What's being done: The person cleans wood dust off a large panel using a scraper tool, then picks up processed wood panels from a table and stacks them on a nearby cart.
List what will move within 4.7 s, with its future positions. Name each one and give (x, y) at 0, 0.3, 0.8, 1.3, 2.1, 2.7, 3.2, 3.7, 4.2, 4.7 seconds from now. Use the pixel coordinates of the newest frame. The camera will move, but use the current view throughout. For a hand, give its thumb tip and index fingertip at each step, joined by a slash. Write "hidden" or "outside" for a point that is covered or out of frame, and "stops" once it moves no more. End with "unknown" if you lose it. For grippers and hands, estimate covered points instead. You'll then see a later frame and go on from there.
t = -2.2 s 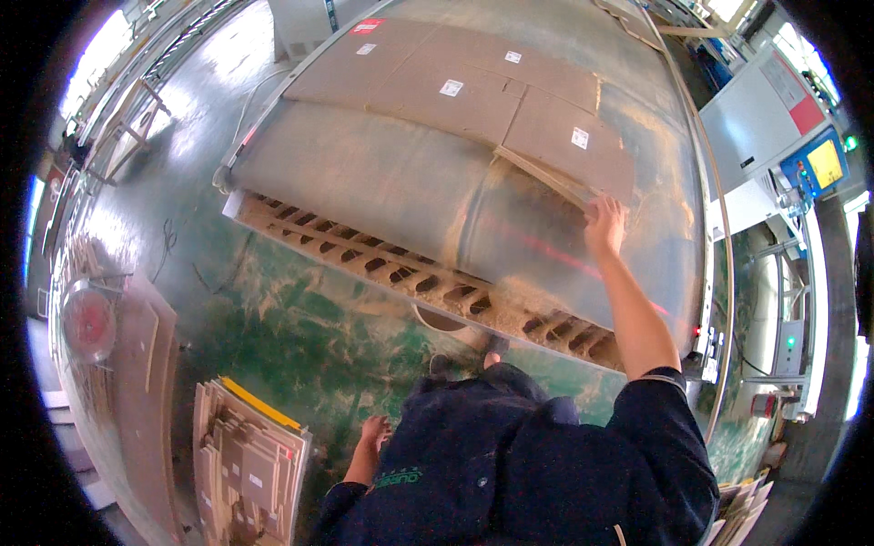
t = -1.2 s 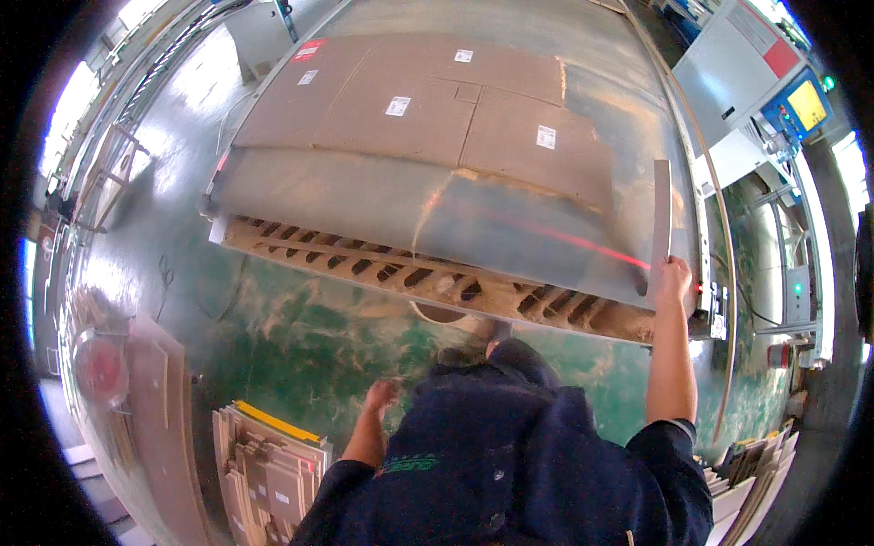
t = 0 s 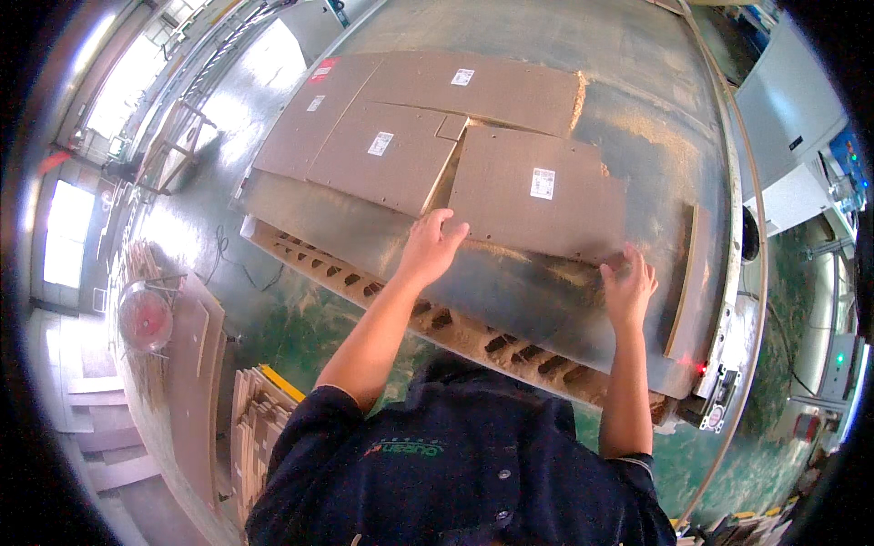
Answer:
notched brown panel with white label: (535, 191) (548, 224) (535, 231) stops
small rectangular wood offcut: (451, 127) (451, 127) (451, 127) (473, 123) (305, 332) hidden hidden hidden hidden hidden
left hand: (461, 224)/(446, 213) (460, 250)/(454, 241) (332, 174)/(317, 170) (310, 251)/(306, 246) (353, 422)/(356, 424) (392, 479)/(397, 479) (397, 471)/(397, 469) (367, 431)/(369, 432) (377, 409)/(378, 412) (321, 328)/(326, 329)
right hand: (608, 271)/(630, 246) (636, 292)/(653, 278) (474, 204)/(488, 180) (487, 127)/(497, 112) (326, 309)/(324, 308) (193, 352)/(189, 361) (342, 368)/(344, 359) (463, 340)/(466, 340) (442, 356)/(444, 352) (407, 313)/(408, 300)

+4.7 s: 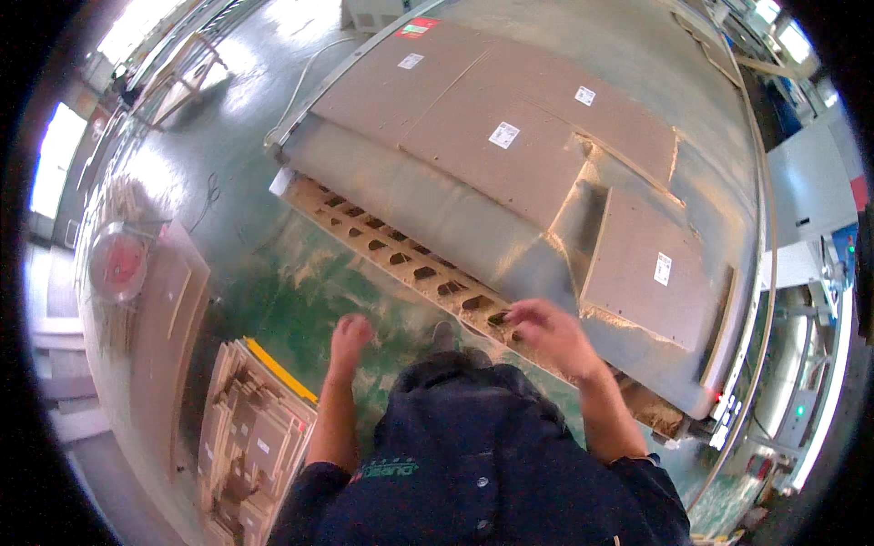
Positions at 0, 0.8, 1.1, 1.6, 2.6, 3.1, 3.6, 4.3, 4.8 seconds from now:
notched brown panel with white label: (494, 147) (497, 146) (499, 145) (505, 147) (478, 224) (471, 227) (468, 228) (468, 257) (468, 257)
left hand: (362, 320)/(366, 322) (426, 151)/(410, 137) (432, 157)/(417, 143) (403, 127)/(400, 128) (313, 213)/(332, 193) (335, 223)/(333, 212) (351, 233)/(344, 226) (491, 252)/(503, 244) (593, 286)/(589, 282)
right hand: (525, 327)/(519, 312) (534, 233)/(561, 210) (547, 228)/(573, 202) (573, 225)/(601, 197) (595, 315)/(618, 285) (583, 296)/(603, 282) (554, 307)/(576, 290) (666, 326)/(684, 322) (684, 327)/(694, 327)

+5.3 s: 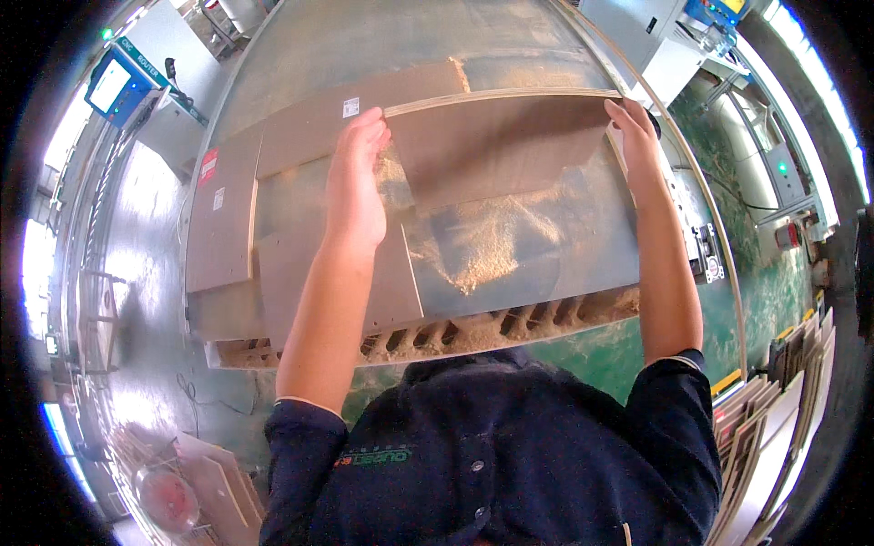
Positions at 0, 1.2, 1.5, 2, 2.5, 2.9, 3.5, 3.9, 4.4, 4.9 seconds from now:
notched brown panel with white label: (494, 145) (302, 268) (324, 268) (320, 268) (321, 280) (325, 287) (326, 298) (336, 358) (324, 453) (343, 525)
notched brown panel with white label: (382, 280) (382, 280) (382, 280) (382, 280) (387, 314) (368, 281) (359, 289) (371, 316) (345, 401) (349, 474)
left hand: (364, 126)/(382, 114) (210, 350)/(201, 316) (254, 351)/(249, 333) (278, 331)/(269, 319) (285, 336)/(274, 324) (275, 350)/(273, 338) (324, 340)/(335, 332) (330, 403)/(340, 390) (336, 478)/(342, 467) (365, 535)/(363, 525)
right hand: (615, 104)/(614, 99) (430, 288)/(431, 244) (446, 331)/(441, 300) (433, 310)/(440, 273) (438, 317)/(447, 279) (438, 323)/(444, 291) (438, 312)/(434, 292) (416, 339)/(402, 336) (326, 417)/(331, 410) (321, 505)/(329, 498)

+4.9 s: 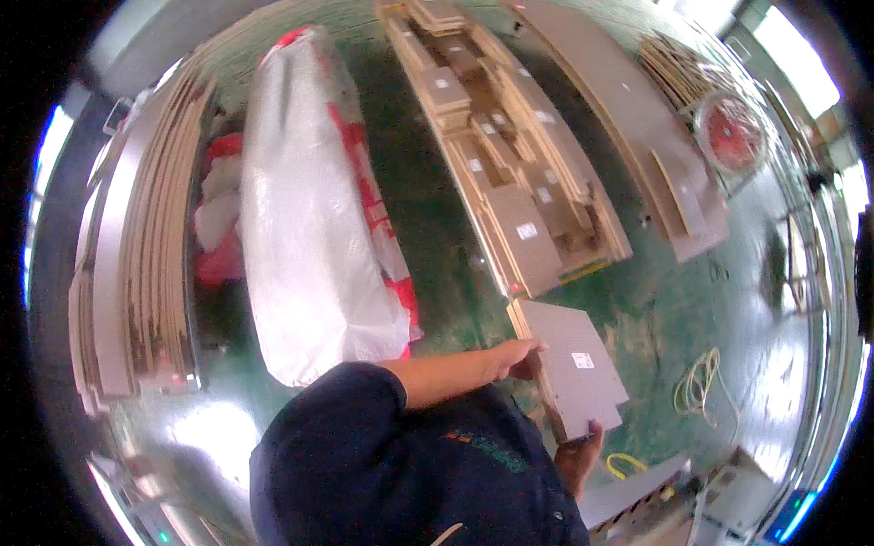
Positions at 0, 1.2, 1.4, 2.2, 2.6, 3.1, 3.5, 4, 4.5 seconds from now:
notched brown panel with white label: (574, 366) (460, 164) (465, 140) (449, 120) (514, 157) (527, 157) (484, 106) (483, 102) (435, 38)
notched brown panel with white label: (560, 371) (458, 168) (460, 140) (448, 119) (511, 148) (524, 157) (484, 114) (484, 109) (436, 38)
left hand: (545, 345)/(546, 356) (422, 177)/(433, 184) (429, 148)/(438, 157) (397, 128)/(405, 143) (375, 167)/(369, 176) (364, 248)/(363, 248) (397, 236)/(394, 247) (393, 220)/(394, 228) (362, 158)/(361, 165)
right hand: (596, 422)/(585, 414) (501, 183)/(500, 187) (496, 159)/(497, 163) (452, 121)/(462, 132) (516, 173)/(525, 187) (548, 171)/(551, 177) (531, 108)/(526, 115) (524, 101)/(525, 110) (462, 37)/(466, 42)

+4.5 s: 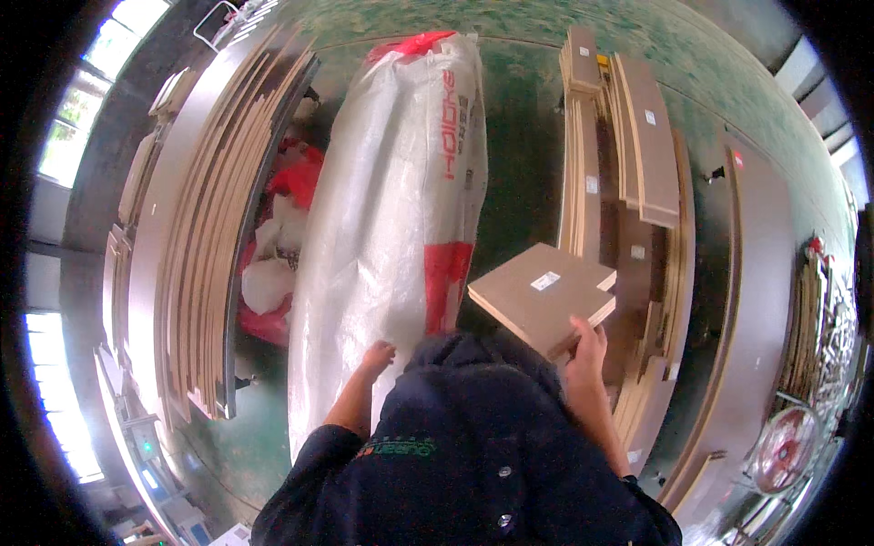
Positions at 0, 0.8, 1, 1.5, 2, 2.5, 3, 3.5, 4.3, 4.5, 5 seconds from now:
notched brown panel with white label: (544, 293) (553, 41) (539, 11) outside outside outside outside outside (184, 54) (180, 66) (187, 64)
notched brown panel with white label: (541, 306) (549, 35) (537, 6) outside outside outside outside outside (187, 54) (183, 65) hidden
left hand: (397, 346)/(396, 345) (451, 69)/(449, 74) (457, 37)/(454, 42) (466, 77)/(465, 83) outside (411, 17)/(413, 20) (336, 11)/(338, 17) (302, 29)/(304, 32) (244, 46)/(247, 47) (247, 42)/(251, 43) (273, 18)/(275, 19)
right hand: (579, 320)/(586, 312) (582, 32)/(585, 37) (563, 1)/(566, 5) outside outside outside outside outside (188, 47)/(189, 49) (187, 57)/(188, 60) (236, 41)/(237, 40)

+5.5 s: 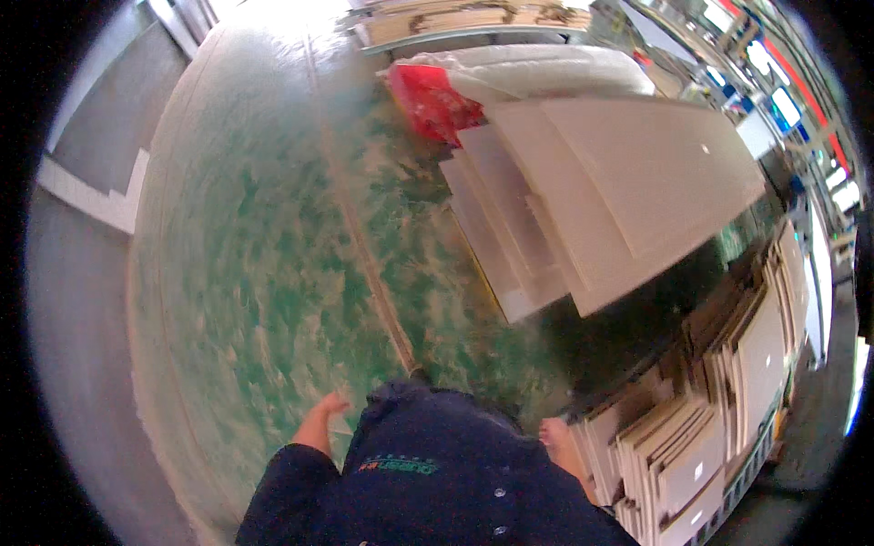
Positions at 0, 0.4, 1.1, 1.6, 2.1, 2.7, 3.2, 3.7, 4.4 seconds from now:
left hand: (354, 400)/(359, 397) (356, 345)/(356, 349) (305, 273)/(306, 272) (312, 98)/(313, 102) (296, 105)/(297, 107) (393, 13)/(393, 16) (431, 22)/(430, 24) (507, 15)/(506, 17) (553, 18)/(548, 19)
right hand: (544, 423)/(540, 425) (515, 379)/(514, 380) (383, 126)/(388, 130) (416, 132)/(416, 137) (403, 51)/(404, 55) (421, 54)/(420, 60) (493, 44)/(491, 49) (546, 48)/(544, 51) (624, 47)/(624, 50)

